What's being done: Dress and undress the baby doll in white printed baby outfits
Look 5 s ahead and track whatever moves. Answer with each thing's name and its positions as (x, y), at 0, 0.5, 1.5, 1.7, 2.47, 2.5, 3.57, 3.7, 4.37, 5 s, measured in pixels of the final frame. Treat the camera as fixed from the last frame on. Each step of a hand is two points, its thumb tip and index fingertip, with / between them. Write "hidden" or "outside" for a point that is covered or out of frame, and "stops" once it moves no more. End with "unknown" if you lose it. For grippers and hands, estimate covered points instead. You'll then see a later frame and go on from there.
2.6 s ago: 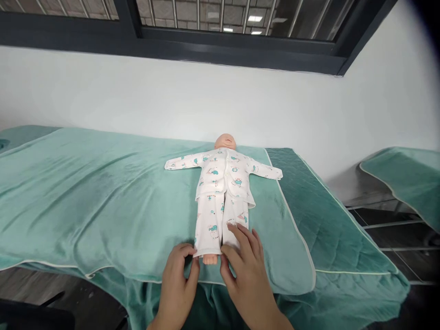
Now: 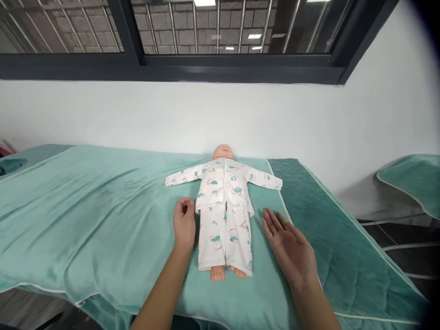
left hand: (193, 201)/(192, 199) (184, 191)/(181, 177) (183, 186)/(177, 175) (183, 186)/(177, 175) (181, 188)/(175, 179) stops
right hand: (288, 221)/(279, 211) (280, 205)/(286, 194) (276, 191)/(283, 182) (274, 191)/(281, 183) (231, 203)/(228, 208) (232, 203)/(229, 208) (228, 206)/(226, 207) (228, 206)/(226, 208) (225, 216)/(216, 210) (229, 259)/(216, 248)

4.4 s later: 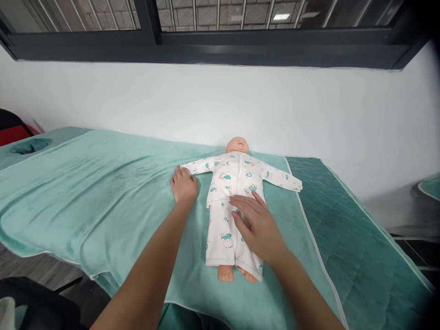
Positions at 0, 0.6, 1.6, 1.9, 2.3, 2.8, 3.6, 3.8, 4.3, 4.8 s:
right hand: (238, 214)/(228, 207) (240, 260)/(227, 248) (227, 271)/(233, 272) (230, 272)/(235, 265) (227, 271)/(235, 270) (230, 270)/(234, 271) (248, 286)/(253, 261) (263, 277)/(265, 255) (276, 284)/(273, 281) (252, 281)/(250, 262)

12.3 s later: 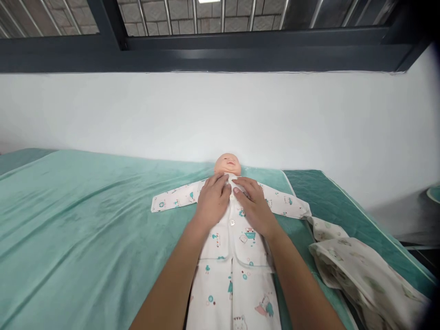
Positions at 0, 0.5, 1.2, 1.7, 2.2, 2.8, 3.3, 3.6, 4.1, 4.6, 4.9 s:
left hand: (228, 184)/(232, 176) (229, 184)/(231, 176) (229, 185)/(233, 176) (228, 186)/(236, 179) (227, 193)/(231, 195) (230, 197)/(236, 190) (231, 198)/(236, 194) (232, 198)/(236, 195) (233, 199)/(238, 194) (236, 201)/(243, 201) (233, 210)/(233, 212)
right hand: (236, 189)/(232, 182) (237, 189)/(233, 181) (237, 189)/(232, 181) (237, 190)/(239, 180) (242, 193)/(239, 196) (246, 195)/(235, 196) (245, 196)/(235, 198) (248, 194)/(240, 196) (251, 201)/(239, 200) (254, 199)/(246, 202) (246, 206)/(242, 205)

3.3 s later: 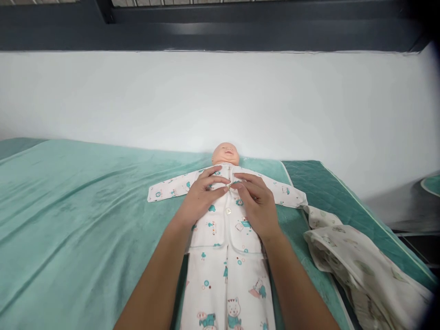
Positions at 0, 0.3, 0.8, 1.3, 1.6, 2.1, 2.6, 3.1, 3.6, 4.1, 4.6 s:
white printed button-up baby shirt: (228, 207) (228, 207) (228, 208) (228, 208) (228, 208) (229, 208) (229, 207) (229, 207) (228, 207) (219, 207) (203, 193)
left hand: (227, 187)/(232, 184) (227, 188)/(232, 185) (229, 189)/(234, 183) (232, 190)/(239, 191) (228, 199)/(229, 201) (229, 214)/(228, 213) (231, 212)/(230, 215) (231, 211)/(231, 214) (233, 215)/(227, 213) (212, 187)/(213, 192) (206, 179)/(204, 182)
right hand: (240, 185)/(230, 187) (244, 183)/(236, 185) (247, 190)/(235, 190) (250, 189)/(242, 192) (242, 196)/(238, 194) (234, 212)/(232, 211) (234, 210)/(232, 211) (234, 210)/(235, 212) (234, 210)/(234, 215) (253, 196)/(254, 198) (251, 187)/(253, 183)

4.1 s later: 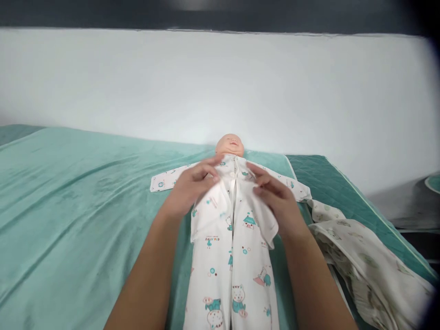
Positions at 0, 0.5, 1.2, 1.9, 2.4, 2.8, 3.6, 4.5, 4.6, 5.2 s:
baby doll: (230, 147) (230, 147) (230, 147) (230, 147) (228, 148) (231, 150) (249, 147) (228, 150) stops
white printed button-up baby shirt: (223, 197) (206, 184) (197, 194) (190, 197) (189, 201) (191, 204) (201, 206) (265, 193) (268, 191) (272, 191)
left hand: (218, 177)/(217, 182) (209, 170)/(207, 173) (201, 170)/(208, 164) (186, 168)/(193, 166) (188, 167)/(195, 165) (187, 168)/(193, 164) (179, 178)/(184, 165) (185, 180)/(187, 165) (185, 178)/(188, 164) (265, 181)/(264, 177)
right hand: (258, 187)/(259, 189) (255, 179)/(257, 175) (259, 177)/(251, 168) (269, 171)/(263, 169) (198, 173)/(194, 169) (196, 177)/(195, 170) (212, 167)/(210, 161) (274, 184)/(265, 170) (277, 182)/(272, 168) (276, 180)/(273, 175)

